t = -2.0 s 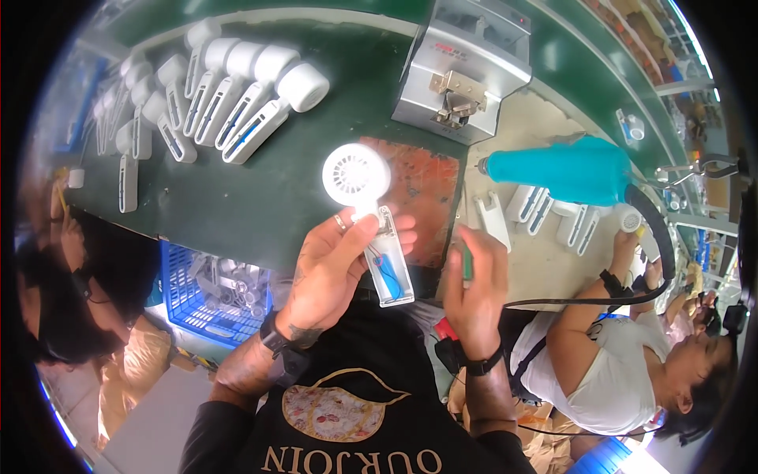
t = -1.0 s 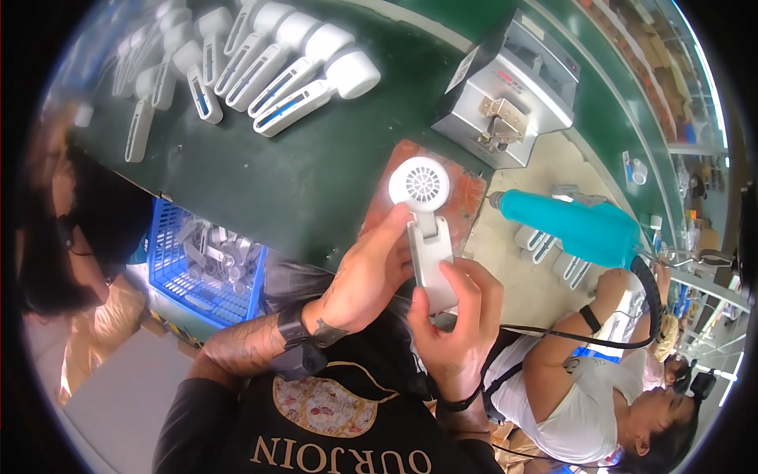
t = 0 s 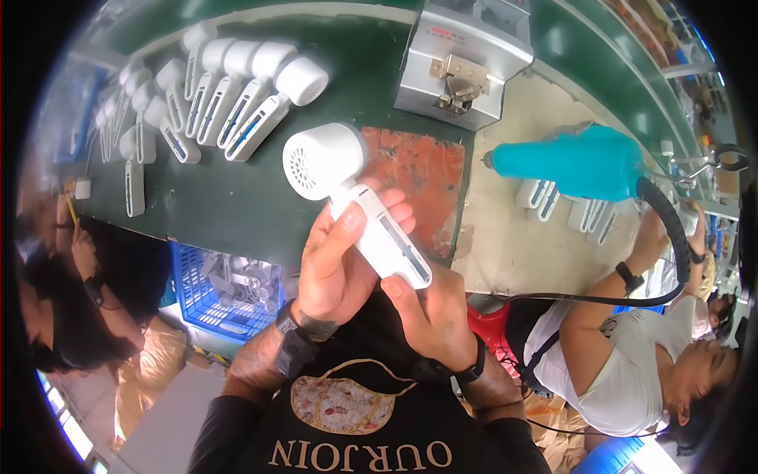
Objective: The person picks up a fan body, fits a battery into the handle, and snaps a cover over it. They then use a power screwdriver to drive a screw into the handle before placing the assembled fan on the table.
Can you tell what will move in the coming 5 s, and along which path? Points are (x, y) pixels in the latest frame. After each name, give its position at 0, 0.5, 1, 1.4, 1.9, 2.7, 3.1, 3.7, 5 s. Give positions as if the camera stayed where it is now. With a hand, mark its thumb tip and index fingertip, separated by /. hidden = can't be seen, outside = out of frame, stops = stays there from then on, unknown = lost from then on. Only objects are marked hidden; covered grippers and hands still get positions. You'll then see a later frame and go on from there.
white handheld fan: (353, 204) (393, 181) (390, 184) (440, 194) (448, 195) (447, 195) (445, 193) (436, 179) (433, 181)
white handle cover: (381, 241) (384, 198) (389, 197) (431, 204) (448, 205) (444, 204) (429, 197) (425, 186) (428, 185)
teal power screwdriver: (568, 162) (568, 162) (593, 221) (613, 283) (588, 215) (584, 210) (621, 162) (548, 58) (569, 48)
left hand: (349, 209)/(375, 180) (401, 209)/(395, 170) (403, 211)/(406, 169) (438, 214)/(447, 180) (450, 218)/(463, 185) (452, 213)/(456, 186) (444, 207)/(453, 178) (442, 204)/(448, 162) (438, 197)/(446, 161)
right hand: (380, 281)/(394, 273) (521, 198)/(563, 163) (588, 218)/(585, 169) (624, 303)/(588, 212) (594, 229)/(538, 149) (583, 212)/(531, 138) (641, 154)/(571, 109) (504, 38)/(479, 46) (522, 20)/(499, 22)

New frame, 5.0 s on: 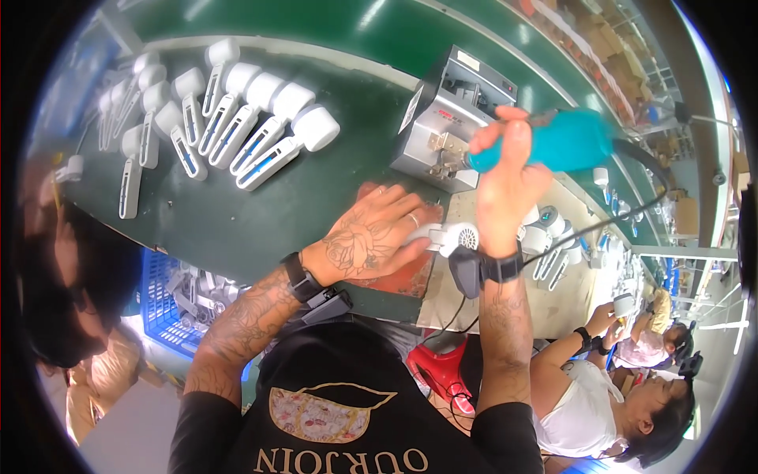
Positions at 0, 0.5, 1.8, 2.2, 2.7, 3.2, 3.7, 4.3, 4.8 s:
white handheld fan: (432, 236) (437, 237) (351, 201) (133, 108) (140, 93) stops
white handle cover: (418, 236) (424, 236) (329, 214) (120, 126) hidden hidden hidden hidden hidden
teal power screwdriver: (545, 143) (552, 220) (554, 323) (528, 314) (521, 339) (527, 354) (561, 297) (530, 131) (535, 205)
white handheld fan: hidden hidden (507, 228) (507, 228) (507, 228) (511, 214) (446, 243) (438, 231) (434, 234)
left hand: (422, 246)/(432, 217) (423, 242)/(434, 216) (345, 222)/(337, 192) (122, 122)/(115, 112) (396, 132)/(399, 108) (507, 230)/(498, 206) (432, 246)/(437, 224) (428, 246)/(440, 217) (426, 246)/(433, 217)
right hand: (517, 121)/(498, 115) (539, 203)/(512, 177) (573, 337)/(538, 296) (534, 326)/(501, 288) (499, 353)/(485, 307) (505, 366)/(493, 321) (578, 314)/(527, 268) (512, 116)/(485, 116) (522, 194)/(495, 176)

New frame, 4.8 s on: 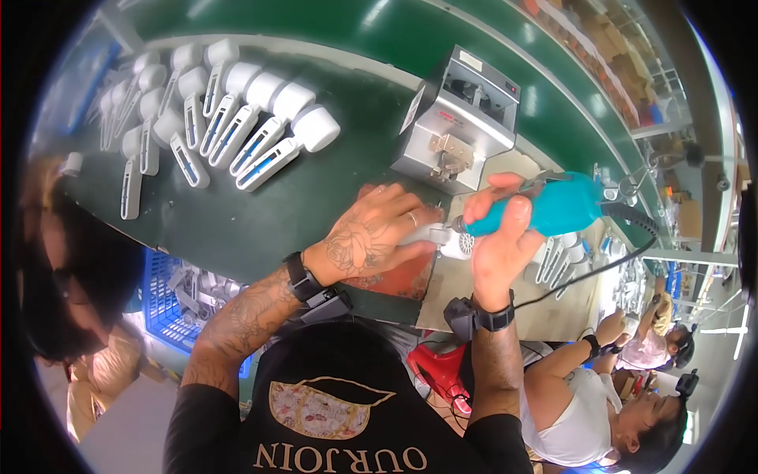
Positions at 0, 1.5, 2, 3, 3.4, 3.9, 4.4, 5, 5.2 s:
teal power screwdriver: (535, 209) (544, 204) (523, 244) (558, 296) (541, 315) (538, 361) (536, 285) (539, 286) (533, 279)
white handheld fan: (434, 236) (435, 235) (433, 236) (148, 157) (109, 169) stops
white handheld fan: hidden hidden hidden hidden hidden (522, 253) (471, 261) (436, 253) (433, 254)
left hand: (425, 248)/(433, 219) (421, 239)/(436, 216) (420, 243)/(438, 217) (152, 189)/(139, 174) (124, 157)/(106, 146) (518, 258)/(505, 232) (444, 273)/(457, 254) (415, 268)/(429, 246) (416, 267)/(432, 244)
right hand: (522, 198)/(495, 178) (524, 188)/(495, 175) (505, 240)/(483, 217) (578, 301)/(548, 268) (549, 329)/(521, 280) (526, 377)/(511, 327) (525, 279)/(511, 253) (546, 304)/(511, 230) (539, 293)/(503, 225)

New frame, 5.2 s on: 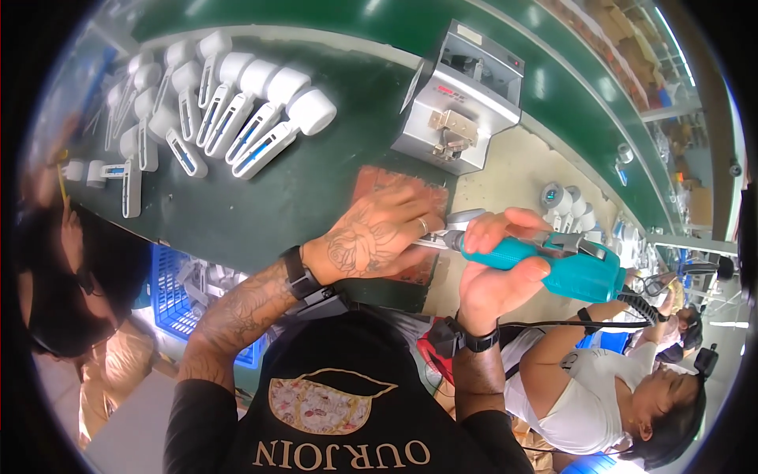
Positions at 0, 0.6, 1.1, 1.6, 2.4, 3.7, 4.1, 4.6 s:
teal power screwdriver: (542, 263) (545, 261) (576, 235) (538, 120) (535, 193) (550, 221) (536, 222) (538, 225)
white handheld fan: (435, 237) (434, 239) (442, 225) (438, 218) (435, 219) (441, 214) (440, 217) (443, 221)
left hand: (419, 251)/(435, 227) (417, 256)/(423, 234) (428, 238)/(436, 213) (430, 233)/(444, 205) (429, 233)/(435, 203) (427, 222)/(441, 199) (425, 226)/(440, 200) (428, 231)/(443, 206)
right hand: (548, 279)/(509, 204) (539, 276)/(507, 200) (587, 239)/(537, 165) (508, 99)/(487, 96) (512, 178)/(489, 168) (541, 208)/(512, 182) (518, 209)/(498, 193) (524, 217)/(502, 206)

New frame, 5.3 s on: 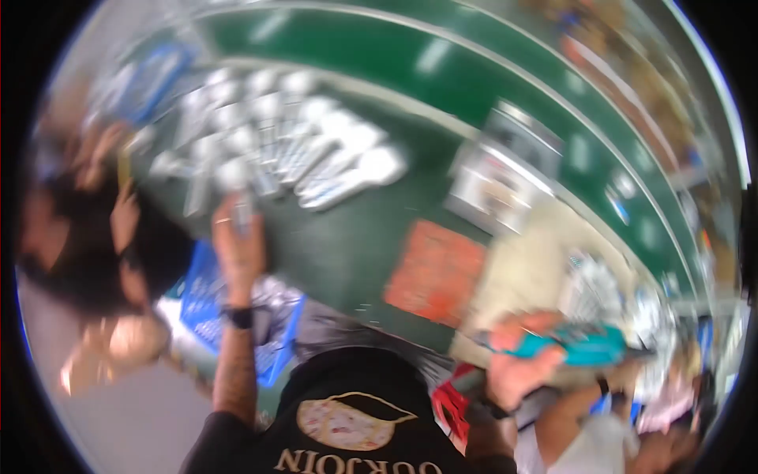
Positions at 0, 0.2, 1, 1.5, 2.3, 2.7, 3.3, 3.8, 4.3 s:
teal power screwdriver: (559, 344) (554, 363) (552, 394) (570, 340) (559, 186) (569, 248) (556, 247) (566, 185) (567, 268)
white handheld fan: (240, 199) (252, 178) stops
white handheld fan: (577, 279) (577, 279) (557, 289) (508, 298) (477, 270) stops
left hand: (253, 213)/(234, 193) (269, 184)/(253, 156) (554, 305)/(539, 281) (489, 303)/(498, 287) (465, 286)/(482, 256) (468, 286)/(479, 256) (468, 284)/(479, 252) (467, 285)/(481, 256) (466, 275)/(479, 252)
right hand: (563, 358)/(531, 321) (538, 376)/(514, 331) (527, 407)/(519, 362) (553, 335)/(546, 309) (537, 171)/(524, 168) (556, 234)/(535, 217) (532, 239)/(517, 235) (543, 170)/(531, 168) (552, 258)/(531, 237)

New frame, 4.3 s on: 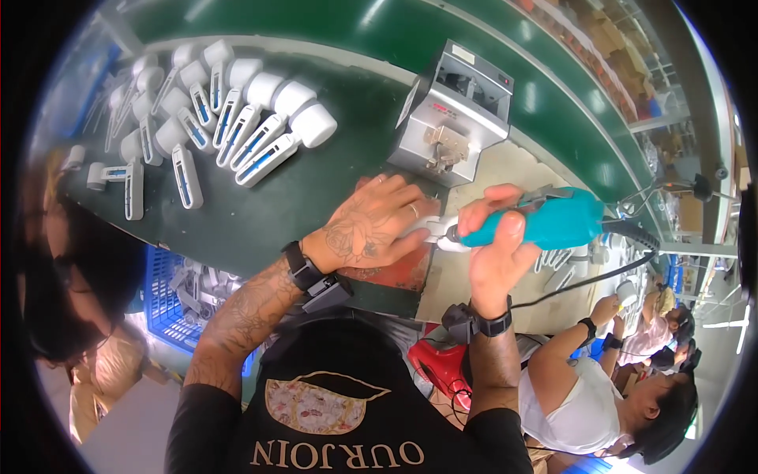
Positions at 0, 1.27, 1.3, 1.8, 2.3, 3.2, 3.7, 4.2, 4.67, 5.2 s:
teal power screwdriver: (533, 223) (550, 305) (548, 305) (527, 322) (536, 355) (552, 162) (512, 147) (519, 210) (516, 195) (520, 133)
white handheld fan: (431, 228) (294, 157) (253, 133) (192, 113) (148, 101) stops
white handheld fan: (539, 226) (539, 226) (539, 226) (539, 226) (535, 226) (431, 237) (426, 232) stops
left hand: (420, 235)/(431, 209) (302, 199)/(299, 172) (255, 171)/(244, 145) (296, 127)/(300, 116) (541, 243)/(525, 219) (423, 247)/(432, 218) (422, 247)/(429, 213) (423, 248)/(429, 213) (423, 246)/(429, 211) (416, 241)/(430, 216)
right hand: (515, 213)/(489, 190) (572, 314)/(533, 281) (568, 315)/(529, 281) (509, 337)/(486, 293) (515, 369)/(503, 322) (537, 146)/(505, 128) (496, 134)/(474, 134) (499, 195)/(477, 189) (495, 183)/(475, 182) (492, 115)/(476, 118)

